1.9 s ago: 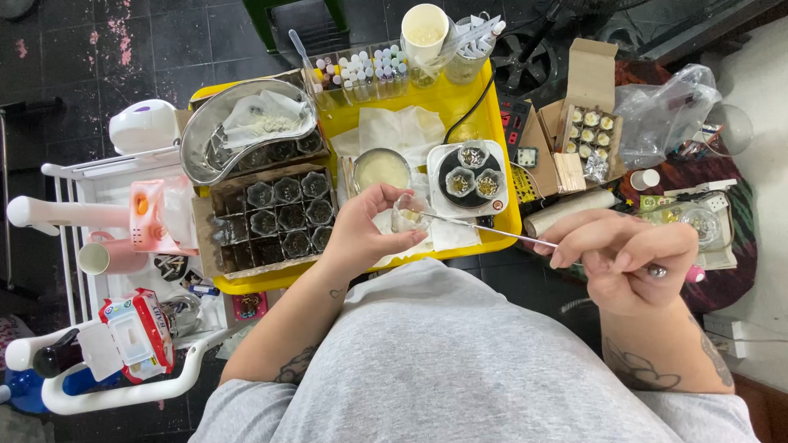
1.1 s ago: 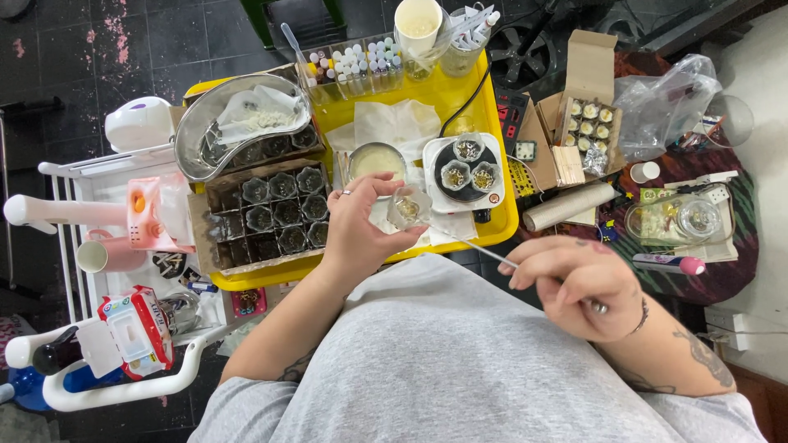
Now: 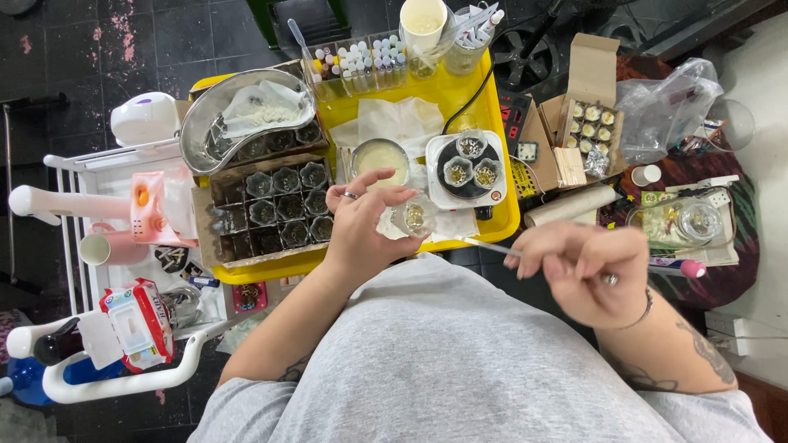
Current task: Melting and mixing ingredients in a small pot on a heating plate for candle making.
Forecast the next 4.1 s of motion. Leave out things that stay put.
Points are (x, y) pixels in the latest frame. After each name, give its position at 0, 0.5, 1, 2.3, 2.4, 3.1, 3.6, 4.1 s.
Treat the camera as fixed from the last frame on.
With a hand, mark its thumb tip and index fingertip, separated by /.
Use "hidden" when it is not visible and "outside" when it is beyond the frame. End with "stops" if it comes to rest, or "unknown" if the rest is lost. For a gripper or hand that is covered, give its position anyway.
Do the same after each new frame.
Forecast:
long thin metal stirring spoon: (517, 253) (495, 251) (497, 215) (447, 221) (446, 220) (436, 193) (413, 175) (428, 172)
small faceted glass cup: (414, 217) (415, 218) (405, 201) (414, 228) (413, 229) (387, 204) hidden hidden
left hand: (423, 236)/(409, 198) (419, 234)/(408, 210) (403, 222)/(398, 193) (423, 242)/(411, 208) (423, 241)/(413, 214) (400, 218)/(389, 184) (357, 170)/(360, 169) (361, 169)/(363, 166)
right hand: (551, 256)/(581, 259) (532, 265)/(559, 260) (536, 218)/(557, 217) (456, 220)/(458, 213) (458, 219)/(458, 212) (465, 199)/(457, 202) (432, 180)/(418, 178) (456, 174)/(441, 173)

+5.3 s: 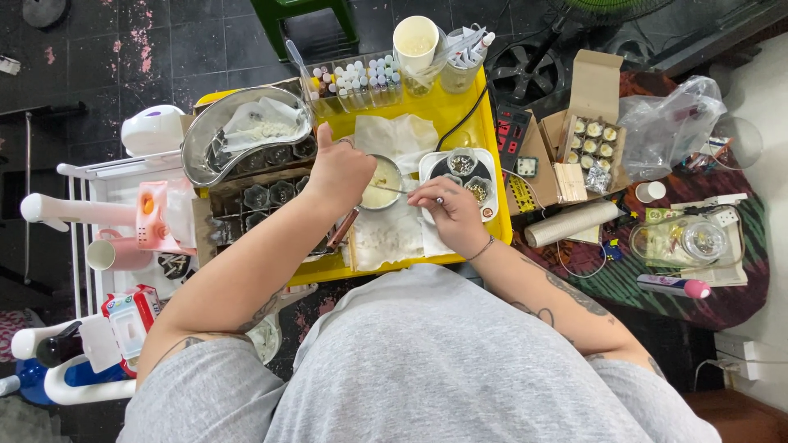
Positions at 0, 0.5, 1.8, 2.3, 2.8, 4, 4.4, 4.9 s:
long thin metal stirring spoon: (405, 192) (408, 186) (414, 181) (415, 178) (427, 176) (422, 191) (489, 176) (546, 200)
left hand: (349, 176)/(354, 180) (352, 173)/(356, 179) (351, 170)/(355, 177) (352, 177)/(356, 180) (365, 210)/(360, 181) (272, 248)/(247, 238) (396, 228)/(387, 209) (468, 214)/(455, 179)
right hand: (419, 201)/(414, 202) (422, 192)/(416, 195) (435, 181)/(427, 183) (433, 179)/(425, 183) (450, 175)/(441, 179) (452, 196)/(440, 197) (534, 182)/(518, 179) (591, 213)/(576, 205)

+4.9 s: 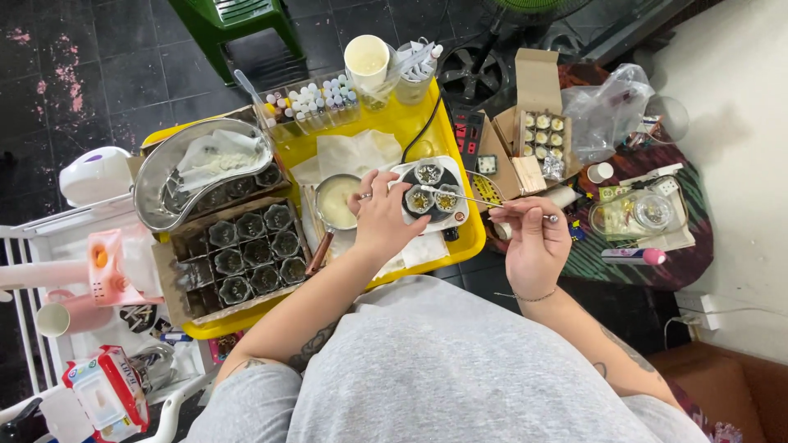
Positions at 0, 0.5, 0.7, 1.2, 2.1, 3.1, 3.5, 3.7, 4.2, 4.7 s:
long thin metal stirring spoon: (492, 204) (502, 193) (510, 195) (520, 192) (490, 226) (429, 240) (432, 240) (432, 243) (423, 247) (426, 251)
small faceted glass cup: (428, 172) (428, 172) (428, 172) (434, 170) (394, 213) (398, 246) (397, 248) (397, 249) (392, 254) (391, 255)
left hand: (426, 224)/(408, 191) (437, 213)/(408, 176) (393, 163)/(412, 145) (411, 174)/(453, 170) (393, 232)/(394, 197) (398, 264)/(400, 224) (405, 262)/(393, 237) (404, 259)/(392, 236) (401, 270)/(393, 236) (398, 270)/(394, 239)
right hand: (535, 212)/(520, 206) (549, 205)/(535, 199) (562, 204)/(547, 198) (574, 202)/(561, 197) (536, 233)/(521, 228) (444, 238)/(438, 241) (449, 240)/(445, 240) (448, 243)/(442, 243) (441, 243)/(435, 247) (442, 253)/(439, 253)

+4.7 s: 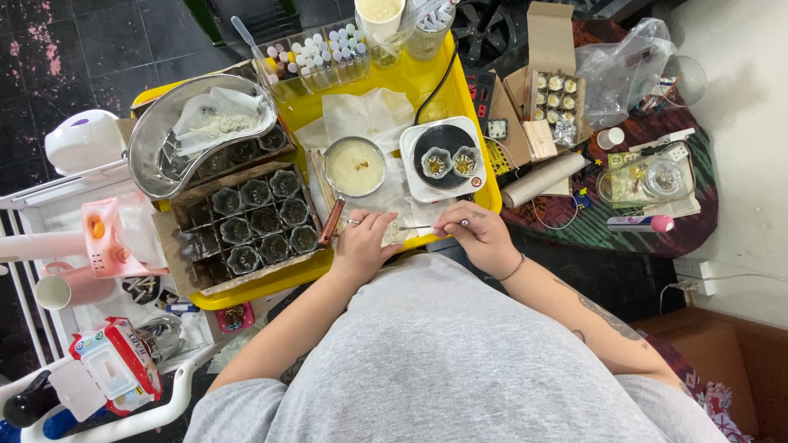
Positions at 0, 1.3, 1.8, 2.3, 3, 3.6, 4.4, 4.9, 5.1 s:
long thin metal stirring spoon: (428, 226) (486, 197) (485, 190) (470, 184) (456, 206) (471, 196) (472, 218) (457, 228) (448, 229)
small faceted glass cup: (392, 231) (402, 214) (385, 212) (383, 212) (383, 223) (385, 227) (383, 233) stops
left hand: (398, 246)/(394, 214) (410, 228)/(394, 200) (394, 225)/(375, 197) (390, 225)/(372, 198) (387, 242)/(371, 209) (389, 249)/(371, 216) (389, 249)/(374, 219) (389, 249)/(373, 213) (391, 248)/(373, 212)
right hand: (445, 228)/(441, 228) (535, 197)/(515, 192) (514, 193)/(496, 189) (518, 180)/(500, 177) (503, 197)/(493, 191) (514, 177)/(510, 174) (506, 213)/(507, 213) (486, 229)/(486, 230) (476, 232)/(476, 235)

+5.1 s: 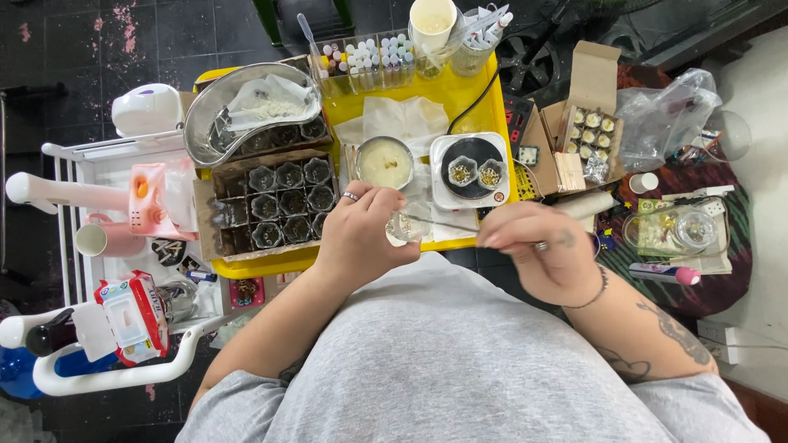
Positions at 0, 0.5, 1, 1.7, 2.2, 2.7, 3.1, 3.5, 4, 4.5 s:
long thin metal stirring spoon: (473, 230) (499, 222) (488, 220) (495, 206) (488, 233) (489, 259) (512, 250) (493, 239) (493, 233) (491, 244)
small faceted glass cup: (404, 228) (407, 224) (401, 226) (396, 222) (400, 211) stops
left hand: (411, 244)/(400, 205) (412, 240)/(399, 205) (405, 250)/(401, 211) (403, 241)/(395, 205) (403, 218)/(392, 195) (398, 215)/(387, 193) (399, 207)/(387, 192) (406, 212)/(391, 192) (399, 216)/(388, 200) (400, 219)/(389, 202)
right hand: (500, 237)/(501, 240) (539, 225)/(537, 223) (525, 217)/(532, 223) (542, 202)/(543, 202) (527, 250)/(526, 254) (527, 284)/(520, 289) (530, 269)/(537, 272) (521, 260)/(528, 267) (531, 250)/(530, 261) (525, 256)/(526, 270)

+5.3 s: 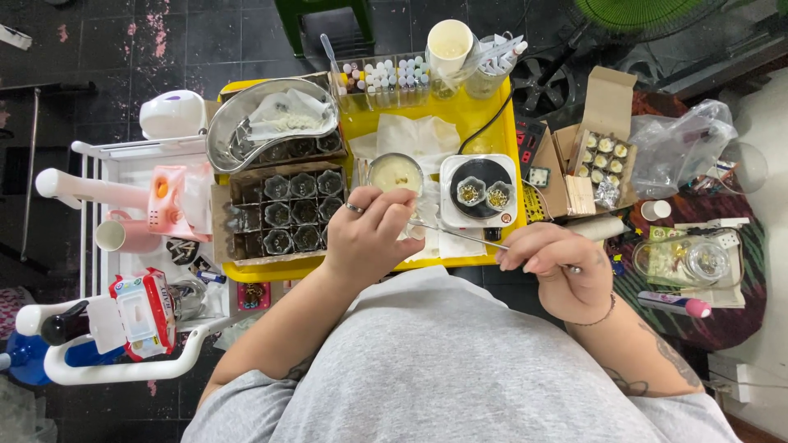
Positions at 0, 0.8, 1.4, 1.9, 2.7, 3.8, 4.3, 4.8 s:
long thin metal stirring spoon: (492, 244) (490, 249) (482, 250) (508, 241) (510, 227) (441, 193) (439, 184) (445, 181)
left hand: (416, 230)/(405, 212) (416, 237)/(406, 216) (415, 238)/(406, 215) (414, 242)/(405, 215) (420, 251)/(413, 215) (383, 206)/(390, 167) (377, 200)/(382, 171) (374, 181)/(386, 170)
right hand: (529, 264)/(533, 262) (520, 268)/(524, 275) (508, 268)/(510, 277) (539, 255)/(552, 255) (560, 222)/(561, 222) (471, 200)/(460, 194) (468, 175)/(456, 166) (478, 172)/(467, 161)

